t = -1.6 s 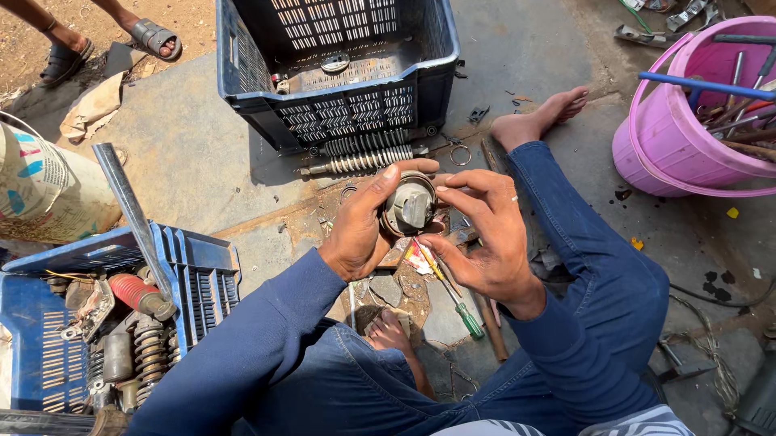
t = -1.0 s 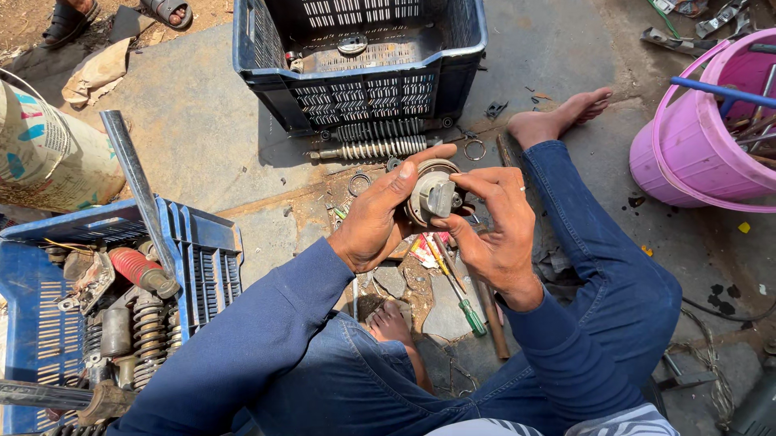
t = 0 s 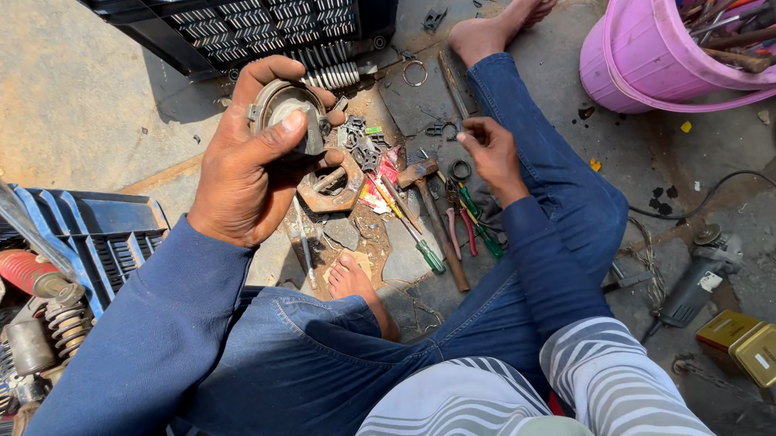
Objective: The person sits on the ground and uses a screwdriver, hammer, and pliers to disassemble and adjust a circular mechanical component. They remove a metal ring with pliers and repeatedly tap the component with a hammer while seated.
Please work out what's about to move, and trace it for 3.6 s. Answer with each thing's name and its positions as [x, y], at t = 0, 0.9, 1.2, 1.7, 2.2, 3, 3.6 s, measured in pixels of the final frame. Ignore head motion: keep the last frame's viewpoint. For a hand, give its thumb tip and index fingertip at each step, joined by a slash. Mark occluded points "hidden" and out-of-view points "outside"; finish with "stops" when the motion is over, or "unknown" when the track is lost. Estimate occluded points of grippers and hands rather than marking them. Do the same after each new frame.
round metal cap component: [287, 119] [296, 139] [302, 140] [303, 150] [312, 144] [306, 146] [296, 160]
small whitish metal piece: hidden hidden [436, 181] [423, 186] [409, 190] [523, 204] [593, 310]
left hand: [299, 116]/[296, 70] [306, 149]/[305, 109] [313, 149]/[312, 107] [316, 160]/[317, 117] [320, 158]/[324, 118] [314, 157]/[318, 129] [300, 163]/[307, 144]
right hand: [460, 137]/[462, 127] [443, 197]/[434, 189] [431, 184]/[435, 179] [404, 197]/[404, 195] [414, 191]/[411, 187] [536, 205]/[527, 187] [578, 306]/[573, 299]

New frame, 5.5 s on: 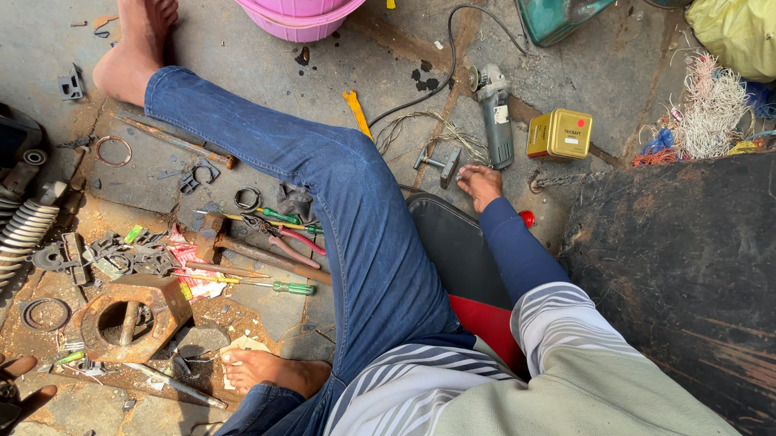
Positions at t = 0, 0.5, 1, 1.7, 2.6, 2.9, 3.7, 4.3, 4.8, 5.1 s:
round metal cap component: hidden [5, 398] [12, 364] [86, 305] [55, 331] [63, 323] [60, 318] [50, 321] [46, 314] [7, 326]
small whitish metal piece: [460, 177] [458, 169] [346, 129] outside hidden hidden hidden hidden hidden hidden
right hand: [456, 168]/[457, 163] [457, 158]/[459, 151] [358, 141]/[342, 131] [64, 194]/[27, 160] [94, 352]/[34, 313] [91, 353]/[39, 314] [102, 330]/[54, 279] [172, 243]/[149, 213] [268, 175]/[261, 161] [293, 195]/[291, 186]

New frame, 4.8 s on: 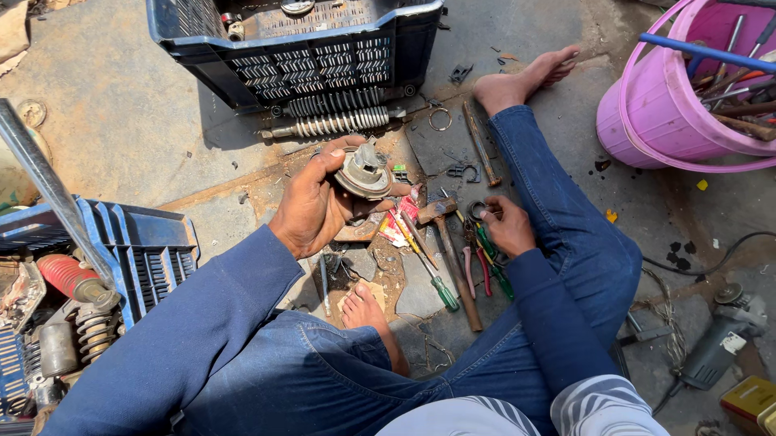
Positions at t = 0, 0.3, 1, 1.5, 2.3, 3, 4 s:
round metal cap component: [364, 172] [357, 161] [354, 170] [359, 174] [345, 167] [300, 192] [337, 258]
red-handled pliers: [474, 260] [474, 260] [468, 229] [443, 232] [491, 208] [491, 218] [491, 218]
small green screwdriver: [484, 240] [484, 240] [484, 240] [484, 240] [484, 240] hidden [341, 249]
medium green screwdriver with yellow shaft: [492, 265] [492, 265] [492, 265] [492, 265] [492, 265] [470, 236] [438, 235]
left hand: [335, 147]/[365, 140] [317, 133]/[358, 134] [332, 140]/[364, 140] [344, 147]/[366, 143] [345, 154]/[346, 130] [314, 214]/[303, 174] [315, 241]/[326, 241]
right hand: [483, 212]/[486, 199] [477, 239]/[480, 232] [459, 242]/[452, 237] [438, 263]/[441, 255] [491, 224]/[499, 222] [471, 242]/[482, 238] [358, 272]/[351, 254]

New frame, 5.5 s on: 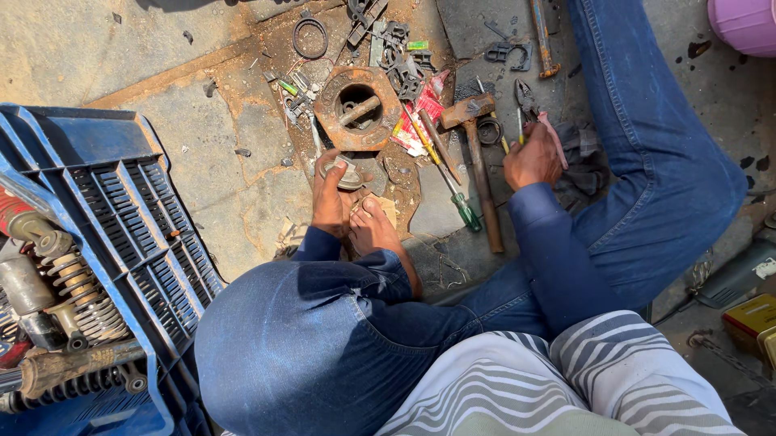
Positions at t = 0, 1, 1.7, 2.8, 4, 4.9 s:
round metal cap component: [344, 171] [314, 144] [309, 137] [376, 175] [299, 57] [289, 84]
long screwdriver with green handle and yellow sleeve: [444, 173] [389, 197] [387, 193] [440, 103] [439, 115] [433, 141]
small green screwdriver: [520, 128] [539, 141] stops
left hand: [340, 166]/[339, 152] [346, 149]/[309, 127] [340, 135]/[299, 121] [353, 167]/[333, 141] [317, 95]/[292, 16] [339, 112]/[277, 41]
right hand: [505, 139]/[517, 126] [429, 240]/[419, 207] [428, 242]/[417, 208] [460, 157]/[458, 123] [449, 146]/[458, 131] [441, 158]/[453, 143]

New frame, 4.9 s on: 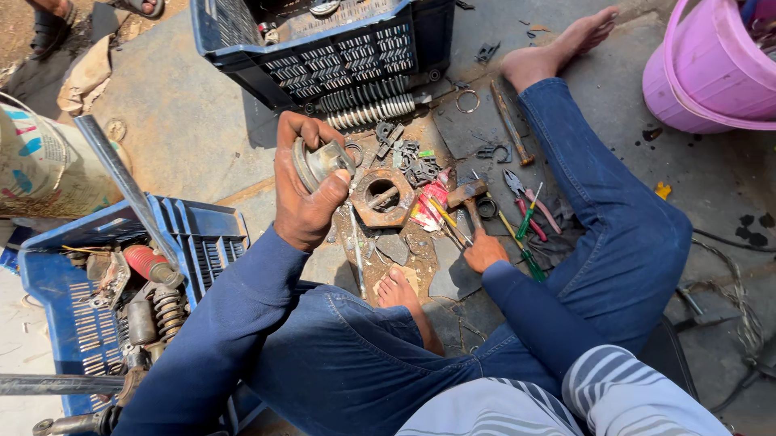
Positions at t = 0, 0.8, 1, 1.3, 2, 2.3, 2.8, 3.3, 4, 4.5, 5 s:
round metal cap component: [321, 163] [348, 163] [354, 158] [353, 156] [351, 161] [353, 163] [353, 169] [344, 169] [317, 152] [344, 178] [345, 167]
long screwdriver with green handle and yellow sleeve: [456, 230] [446, 210] [441, 226] [439, 245] [438, 245] [441, 252] [441, 260] [438, 264] [416, 243] [436, 194] [440, 201]
left hand: [347, 175]/[318, 144] [376, 183]/[345, 141] [384, 180]/[347, 133] [385, 177]/[346, 132] [389, 188]/[346, 136] [394, 191]/[349, 139] [396, 194]/[347, 145] [387, 188]/[336, 149] [369, 171]/[314, 139] [338, 200]/[346, 142] [330, 199]/[367, 110]
right hand: [463, 244]/[473, 231] [464, 246]/[454, 239] [470, 273]/[459, 238] [470, 288]/[459, 248] [476, 295]/[460, 257] [477, 300]/[459, 262] [479, 306]/[458, 271] [473, 310]/[451, 274] [457, 264]/[451, 221] [454, 250]/[445, 204] [468, 266]/[464, 223]

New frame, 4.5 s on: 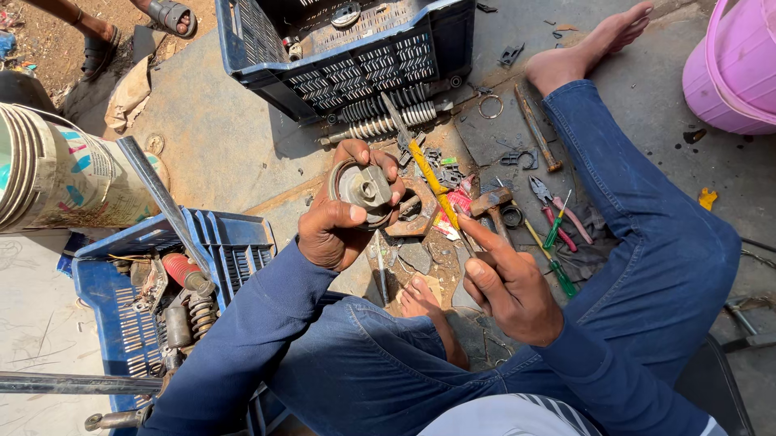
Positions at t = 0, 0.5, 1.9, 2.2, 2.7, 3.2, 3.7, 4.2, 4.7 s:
round metal cap component: [363, 194] [363, 182] [359, 153] [352, 177] [381, 198] [394, 196] [398, 209] [404, 209] [437, 255]
long screwdriver with green handle and yellow sleeve: [451, 216] [451, 223] [538, 190] [550, 191] [560, 188] stops
left hand: [356, 216]/[364, 157] [348, 215]/[385, 125] [354, 181]/[358, 119] [336, 177]/[351, 152] [364, 199]/[377, 187] [383, 207]/[384, 191] [388, 235]/[387, 227] [398, 231]/[394, 228] [428, 253]/[425, 241]
right hand: [475, 263]/[465, 216] [490, 279]/[485, 235] [533, 221]/[544, 203] [552, 226]/[570, 212] [588, 233]/[607, 227] [581, 219]/[606, 216] [549, 211]/[566, 198] [553, 217]/[571, 205] [488, 243]/[492, 226]

